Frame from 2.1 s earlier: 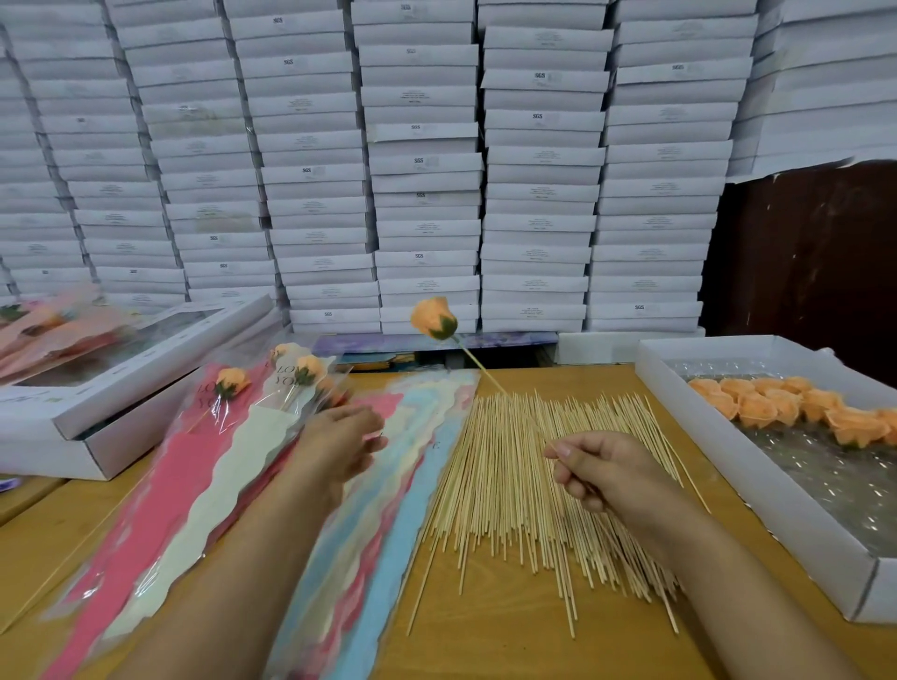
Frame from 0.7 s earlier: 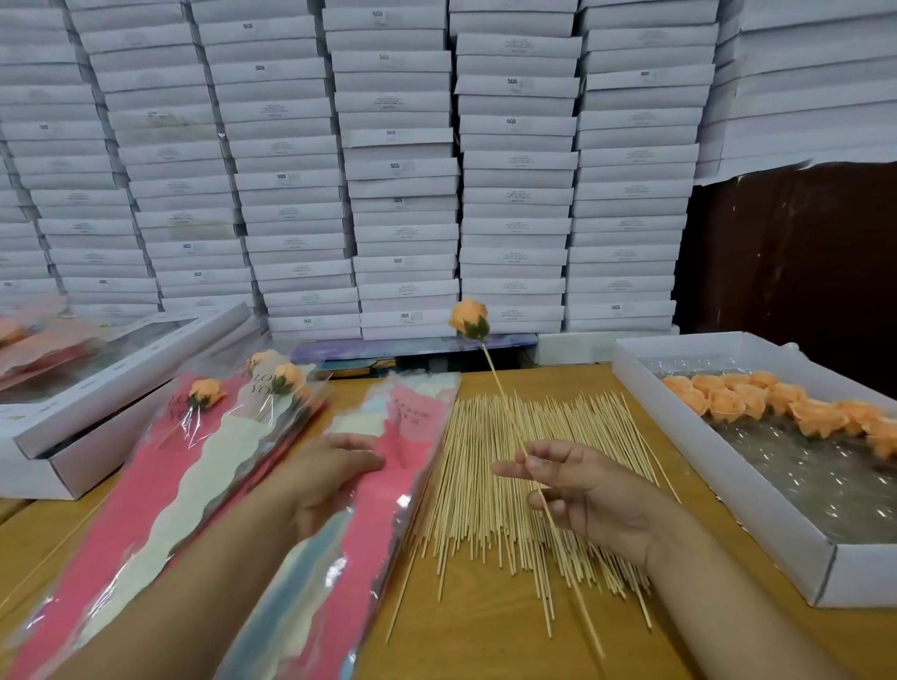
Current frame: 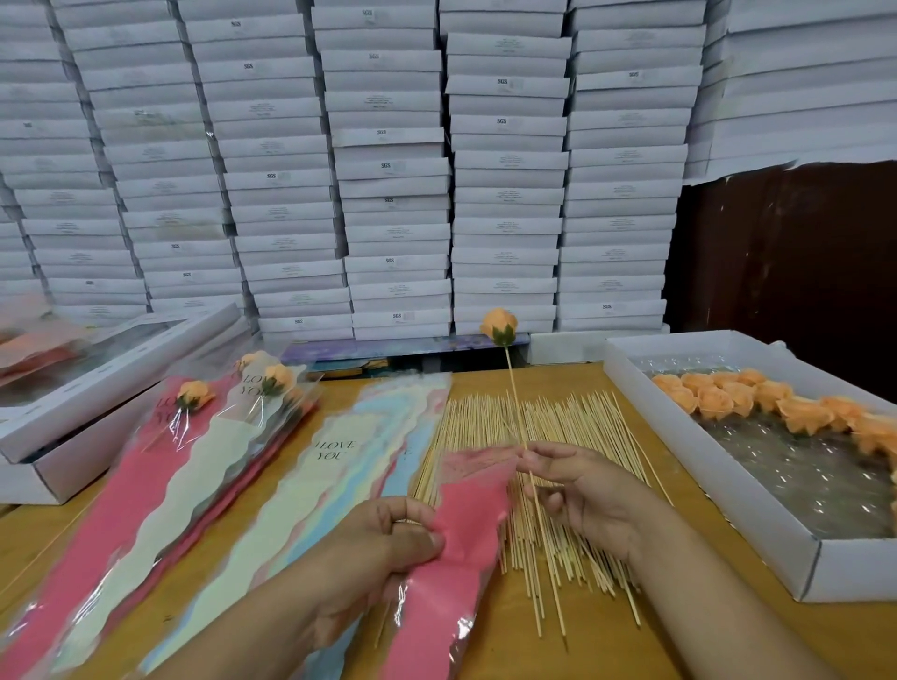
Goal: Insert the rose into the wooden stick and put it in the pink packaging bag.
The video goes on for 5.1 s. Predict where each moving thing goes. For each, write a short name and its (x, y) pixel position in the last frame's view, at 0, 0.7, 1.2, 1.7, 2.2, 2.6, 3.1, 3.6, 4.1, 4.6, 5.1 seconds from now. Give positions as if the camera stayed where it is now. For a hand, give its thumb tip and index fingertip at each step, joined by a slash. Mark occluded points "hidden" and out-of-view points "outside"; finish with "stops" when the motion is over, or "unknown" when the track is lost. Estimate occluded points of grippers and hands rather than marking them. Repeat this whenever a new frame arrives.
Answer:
orange rose on a wooden stick: (500, 329) (464, 337) (439, 346) (480, 341) (478, 333) (519, 235) (509, 156) (467, 249) (508, 283) (504, 324) (505, 375)
pink packaging bag: (448, 575) (469, 571) (472, 584) (502, 580) (482, 584) (482, 589) (479, 587) (490, 585) stops
left hand: (447, 550)/(444, 536) (458, 499)/(471, 516) (451, 460)/(470, 480) (458, 451)/(482, 460) (494, 475)/(478, 461) (490, 481)/(474, 462) (497, 488)/(484, 470) (488, 471)/(488, 472) (512, 488)/(503, 482) (512, 486)/(507, 478) (516, 493)/(503, 484)
right hand: (517, 470)/(514, 452) (511, 486)/(499, 478) (502, 495)/(487, 488) (513, 477)/(508, 468) (513, 474)/(509, 461) (532, 391)/(529, 378) (507, 330)/(506, 323) (468, 405)/(473, 406) (500, 376)/(500, 344) (522, 410)/(487, 425) (525, 404)/(483, 431)

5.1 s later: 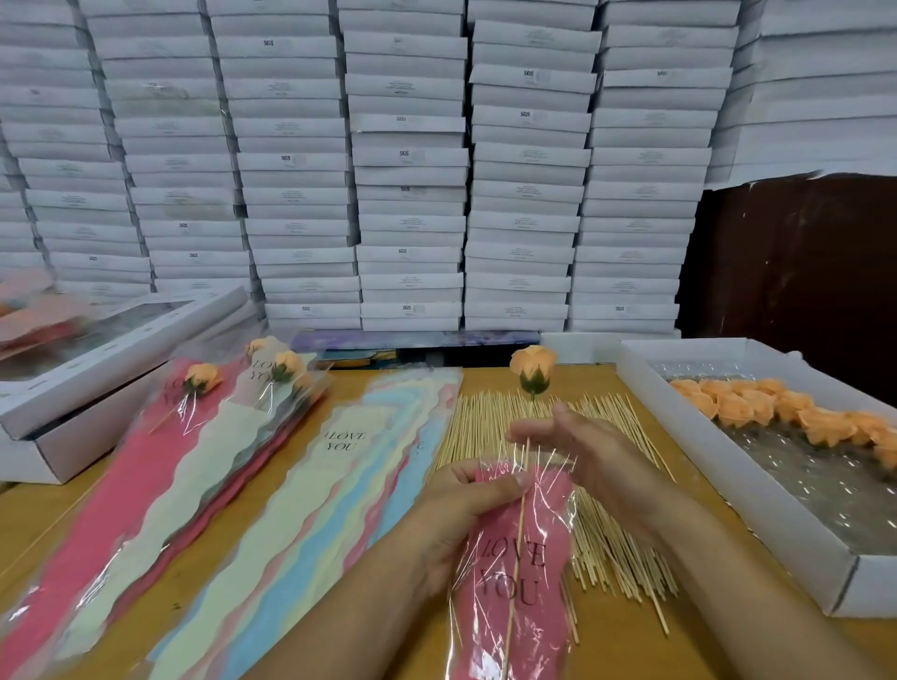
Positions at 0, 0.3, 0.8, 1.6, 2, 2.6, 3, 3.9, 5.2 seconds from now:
orange rose on a wooden stick: (534, 372) (534, 374) (544, 413) (536, 459) (528, 480) (516, 497) (504, 536) (542, 442) (541, 336)
pink packaging bag: (516, 589) (518, 590) (514, 597) (521, 589) (516, 589) (504, 587) (492, 585) (548, 541) (539, 463)
left hand: (546, 493)/(528, 484) (543, 493)/(528, 485) (544, 503)/(533, 497) (534, 502)/(529, 496) (528, 486)/(525, 480) (498, 461)/(520, 473) (487, 461)/(517, 473) (554, 521)/(554, 515) (558, 537)/(552, 517)
right hand: (555, 403)/(508, 428) (573, 384)/(515, 405) (594, 399)/(572, 403) (552, 439)/(524, 429) (536, 452)/(512, 452) (527, 460)/(513, 473) (517, 470)/(487, 479) (550, 442)/(555, 425) (531, 470)/(526, 469)

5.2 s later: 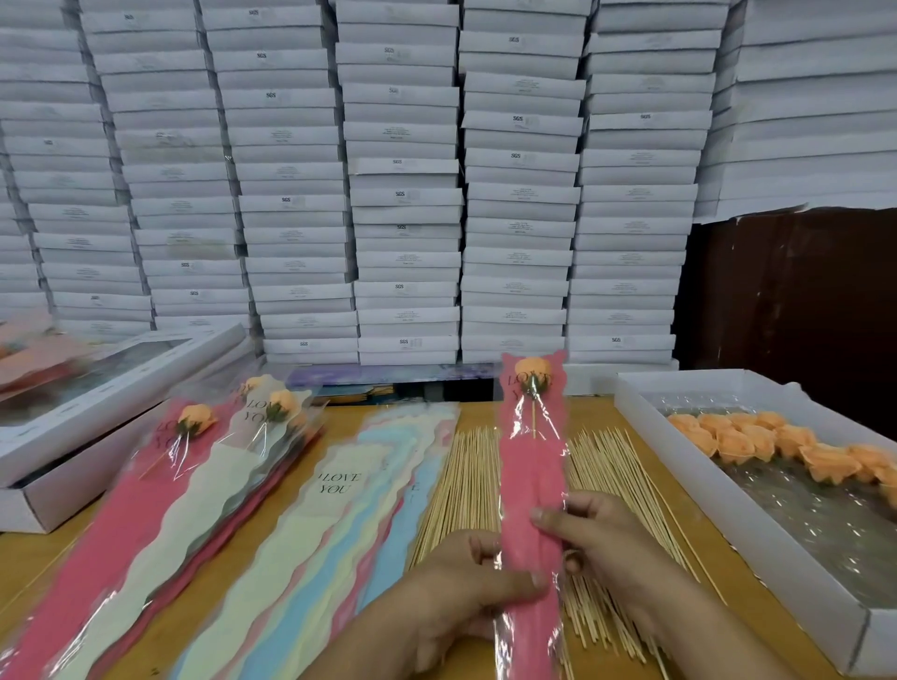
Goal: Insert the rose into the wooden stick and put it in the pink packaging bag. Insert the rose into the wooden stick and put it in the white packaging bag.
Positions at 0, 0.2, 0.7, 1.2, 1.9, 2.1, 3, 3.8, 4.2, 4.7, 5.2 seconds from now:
orange rose on a wooden stick: (533, 377) (532, 365) (532, 349) (548, 334) (354, 258) (294, 318) (258, 373) stops
pink packaging bag: (533, 512) (530, 499) (532, 480) (529, 476) (334, 368) (236, 421) (153, 505) stops
left hand: (554, 591)/(549, 566) (551, 598)/(550, 583) (554, 597)/(552, 576) (535, 579)/(536, 558) (334, 453)/(332, 433) (212, 493)/(203, 460) (371, 495)/(363, 472) (504, 552)/(504, 515) unknown
right hand: (526, 516)/(521, 515) (524, 509)/(518, 513) (525, 515)/(518, 504) (544, 486)/(529, 500) (548, 494)/(532, 498) (545, 498)/(528, 499) (561, 499)/(543, 487) (716, 439)/(704, 419) unknown

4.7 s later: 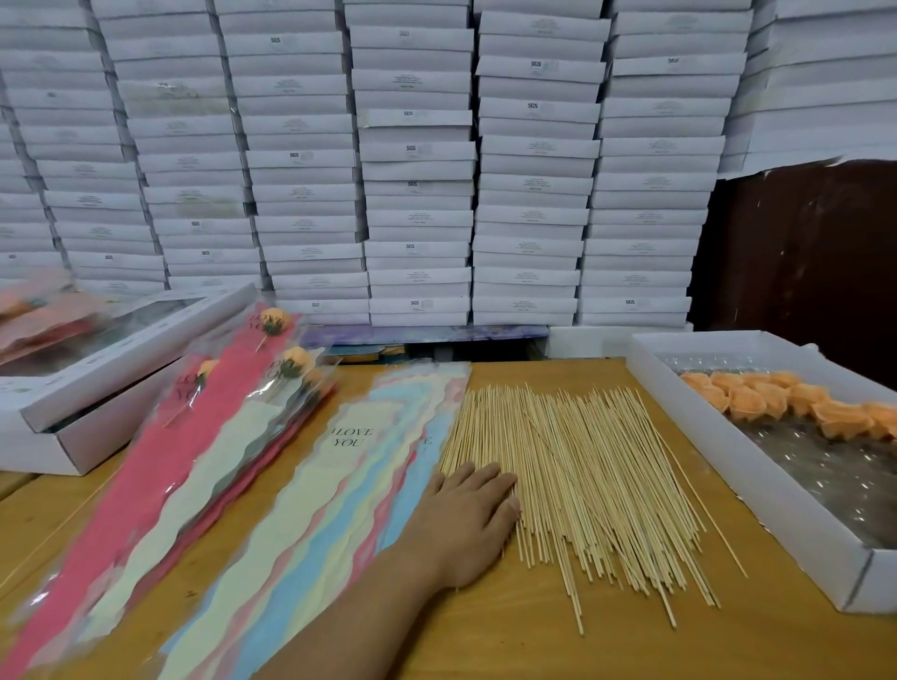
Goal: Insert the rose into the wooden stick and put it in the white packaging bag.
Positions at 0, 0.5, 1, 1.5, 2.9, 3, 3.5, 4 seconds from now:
orange rose head: hidden (530, 464) (498, 459) (465, 432) (397, 418) stops
thin wooden stick: hidden hidden hidden (565, 475) (546, 467) stops

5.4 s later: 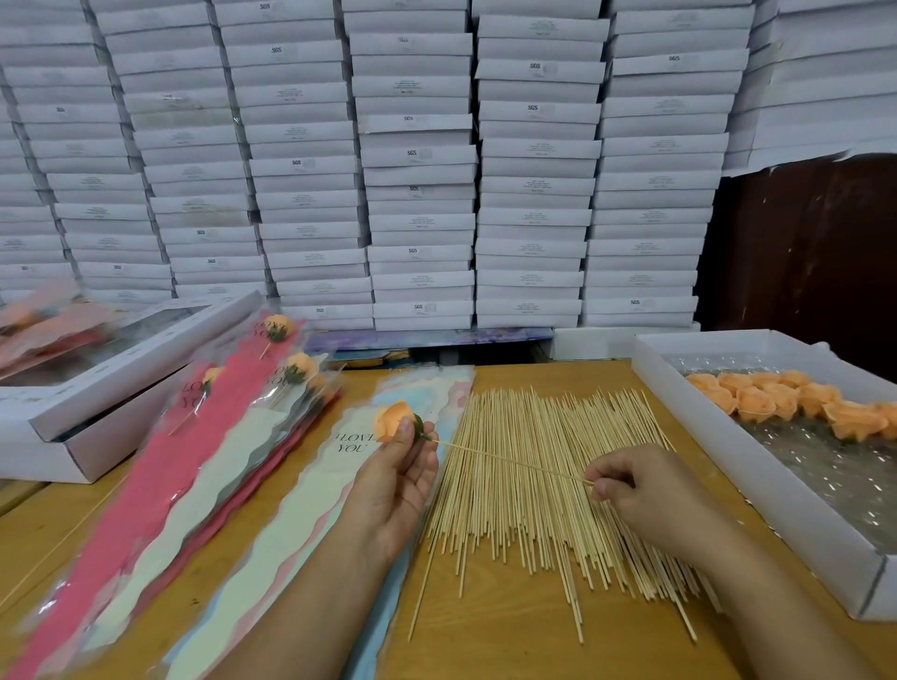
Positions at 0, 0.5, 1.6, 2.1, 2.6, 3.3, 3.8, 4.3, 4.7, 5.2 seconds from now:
orange rose head: (398, 423) (396, 424) (397, 420) (457, 311) (464, 295) (502, 266) (534, 276) (505, 296) (507, 284) (516, 283)
thin wooden stick: (549, 472) (545, 473) (542, 473) (567, 415) (567, 405) (582, 411) (577, 439) (562, 450) stops
white packaging bag: (299, 512) (299, 512) (299, 512) (299, 512) (298, 515) (337, 501) (516, 547) (512, 564) (524, 592) (519, 600)
left hand: (418, 425)/(430, 427) (417, 425)/(429, 427) (416, 419)/(428, 418) (363, 387)/(366, 382) (338, 473)/(297, 461) (354, 427)/(361, 420) (512, 505)/(520, 492) (501, 453)/(512, 462) (507, 458)/(519, 469) (535, 497)/(513, 473)
right hand: (593, 483)/(576, 477) (577, 485)/(565, 483) (565, 478)/(570, 515) (588, 442)/(575, 458) (594, 435)/(579, 439) (588, 444)/(573, 435) (572, 460)/(550, 455) (556, 471)/(538, 465) (558, 472)/(543, 471) (560, 466)/(542, 463)

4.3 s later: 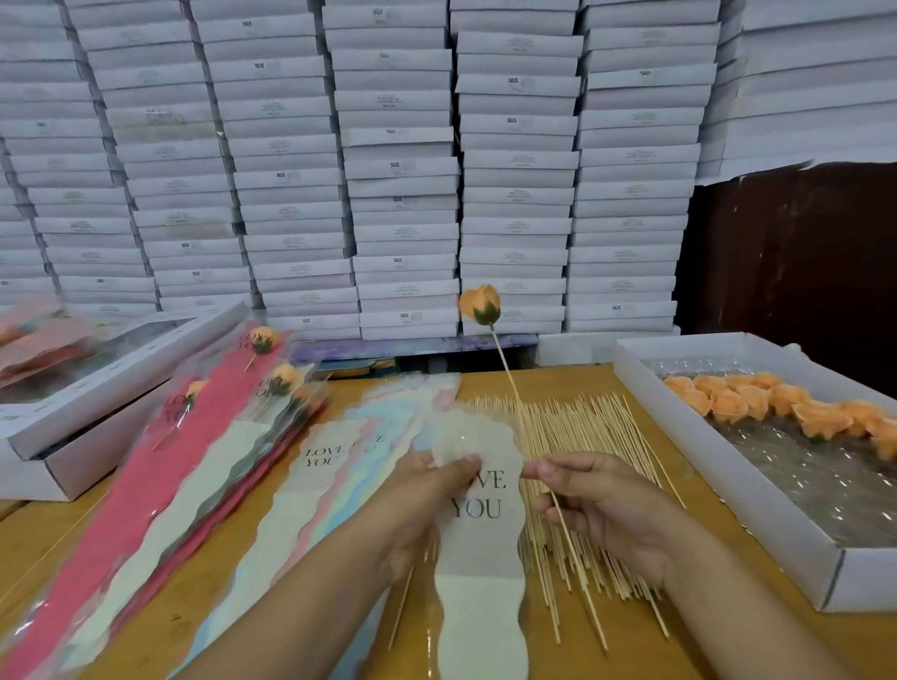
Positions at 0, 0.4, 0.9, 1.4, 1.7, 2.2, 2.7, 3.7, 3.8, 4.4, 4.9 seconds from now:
orange rose head: (481, 306) (483, 295) (491, 294) (573, 196) (573, 120) (515, 211) (519, 246) (565, 303) (565, 307) (549, 364) (546, 419)
thin wooden stick: (538, 456) (538, 451) (539, 450) (572, 358) (556, 305) (522, 369) (516, 408) (527, 468) (528, 479) (518, 530) (508, 579)
white packaging bag: (481, 568) (492, 594) (487, 602) (478, 607) (482, 612) (494, 612) (493, 618) (494, 634) stops
left hand: (480, 460)/(492, 468) (486, 464)/(498, 475) (512, 502)/(493, 479) (512, 507)/(488, 482) (518, 513)/(492, 484) (517, 498)/(494, 482) (518, 513)/(506, 494) (525, 529)/(518, 511) (528, 531)/(519, 511) (528, 539)/(518, 518) (529, 535)/(499, 508)
right hand: (533, 476)/(516, 471) (534, 477)/(521, 476) (536, 471)/(520, 468) (559, 358)/(558, 356) (542, 302)/(540, 303) (510, 375)/(508, 375) (506, 401)/(503, 395) (543, 374)/(532, 359) (551, 371)/(530, 365) (554, 381)/(522, 387) (570, 384)/(564, 376)

